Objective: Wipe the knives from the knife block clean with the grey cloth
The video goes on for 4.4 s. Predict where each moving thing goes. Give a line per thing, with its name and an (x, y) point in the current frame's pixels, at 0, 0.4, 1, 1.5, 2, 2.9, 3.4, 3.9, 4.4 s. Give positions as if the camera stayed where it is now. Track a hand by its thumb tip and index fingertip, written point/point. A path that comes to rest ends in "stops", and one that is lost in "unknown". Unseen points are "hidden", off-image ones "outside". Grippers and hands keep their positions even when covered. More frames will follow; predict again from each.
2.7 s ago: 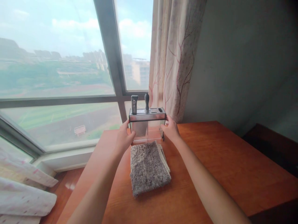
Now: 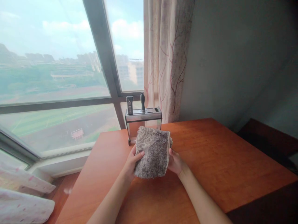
grey folded cloth: (153, 152) (155, 154) (155, 151) (155, 151) (155, 151) (155, 151) (163, 151) (165, 148) (155, 150)
cleaver with black handle: (133, 125) (133, 125) (133, 125) (136, 125) (137, 125) (133, 87) (144, 136) (148, 160) (145, 157)
left hand: (145, 153)/(144, 142) (147, 152)/(146, 144) (126, 118)/(123, 113) (133, 106)/(130, 103) (134, 103)/(133, 104) (123, 54)/(122, 61) (131, 98)/(131, 104) (133, 131)/(132, 135) (131, 133)/(131, 135)
right hand: (169, 149)/(159, 148) (168, 149)/(158, 152) (165, 148)/(160, 146) (165, 148)/(159, 146) (165, 148)/(159, 146) (165, 148)/(159, 146) (167, 143)/(160, 143) (170, 144)/(167, 140) (172, 150)/(161, 147)

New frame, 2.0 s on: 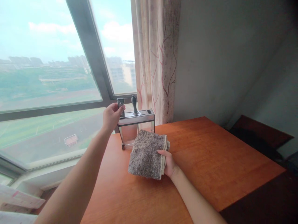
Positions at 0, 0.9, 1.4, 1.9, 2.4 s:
grey folded cloth: (148, 155) (148, 155) (155, 154) (157, 152) (145, 156)
cleaver with black handle: (128, 129) (121, 91) (134, 141) (141, 165) (137, 163)
left hand: (124, 107)/(124, 108) (107, 58)/(108, 65) (119, 103)/(120, 108) (123, 136)/(124, 139) (122, 138)/(123, 141)
right hand: (158, 151)/(152, 149) (158, 151)/(152, 149) (160, 146)/(153, 146) (163, 147)/(160, 142) (163, 153)/(152, 150)

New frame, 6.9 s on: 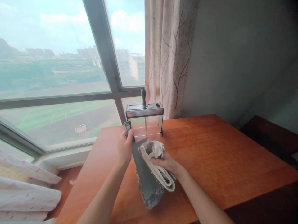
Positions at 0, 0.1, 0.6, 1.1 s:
grey folded cloth: (157, 168) (158, 168) (162, 156) (156, 160)
right hand: (152, 161)/(148, 151) (152, 159)/(148, 153) (171, 143)/(159, 147) (158, 154)/(154, 150)

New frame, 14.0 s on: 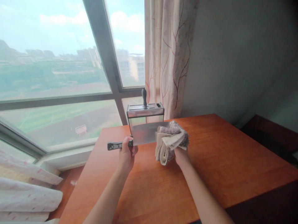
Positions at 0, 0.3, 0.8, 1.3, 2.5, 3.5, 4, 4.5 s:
grey folded cloth: (170, 142) (170, 142) (175, 142) hidden (169, 146) (177, 138) (164, 148) (176, 138)
cleaver with black handle: (144, 134) (146, 135) (155, 137) (148, 133) (156, 133) stops
left hand: (128, 137)/(133, 144) (131, 138)/(136, 145) (141, 142)/(144, 152) (130, 138)/(136, 147) (146, 146)/(149, 156) (141, 141)/(145, 144) stops
right hand: (169, 141)/(173, 133) (171, 139)/(174, 132) (185, 135)/(178, 132) unknown

